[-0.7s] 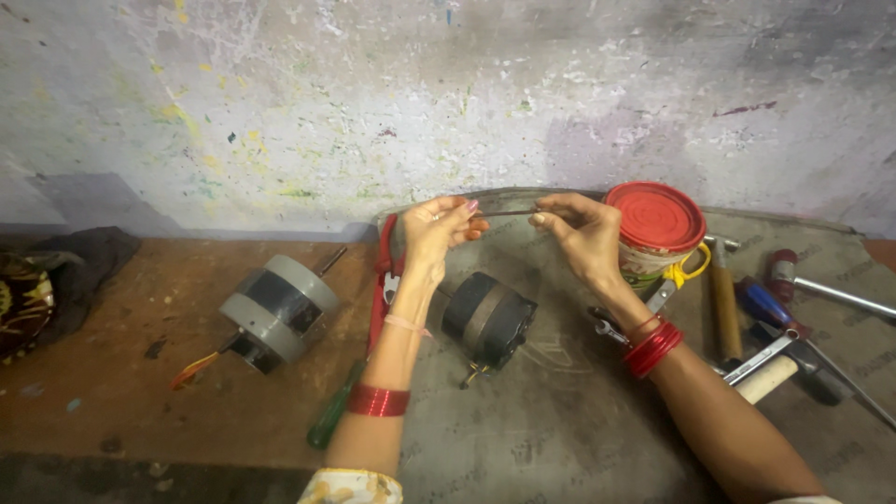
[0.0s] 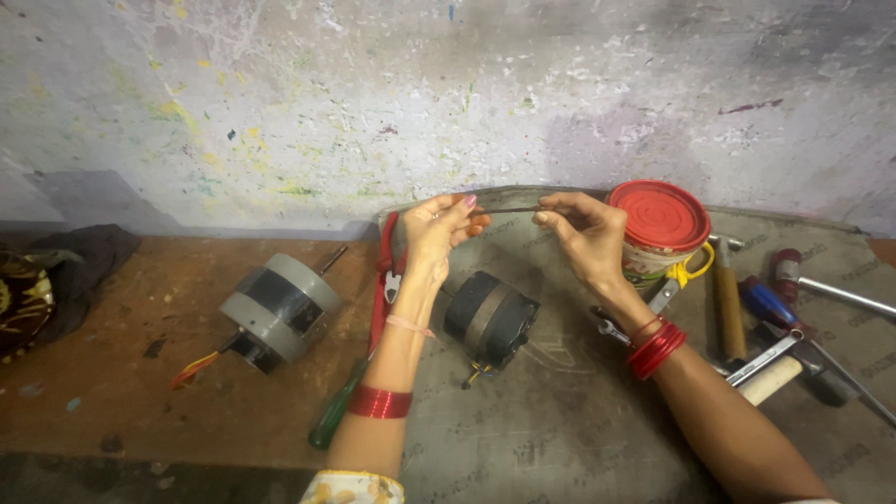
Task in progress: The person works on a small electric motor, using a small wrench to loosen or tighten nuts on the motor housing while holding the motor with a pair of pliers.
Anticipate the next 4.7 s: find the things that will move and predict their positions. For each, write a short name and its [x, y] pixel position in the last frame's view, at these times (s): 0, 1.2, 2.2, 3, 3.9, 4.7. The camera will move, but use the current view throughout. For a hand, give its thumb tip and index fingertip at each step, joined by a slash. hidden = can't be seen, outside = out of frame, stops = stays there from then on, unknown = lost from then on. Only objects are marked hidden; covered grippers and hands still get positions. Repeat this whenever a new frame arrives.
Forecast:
left hand: [472, 201]/[471, 202] [480, 210]/[486, 210] [479, 211]/[483, 218] stops

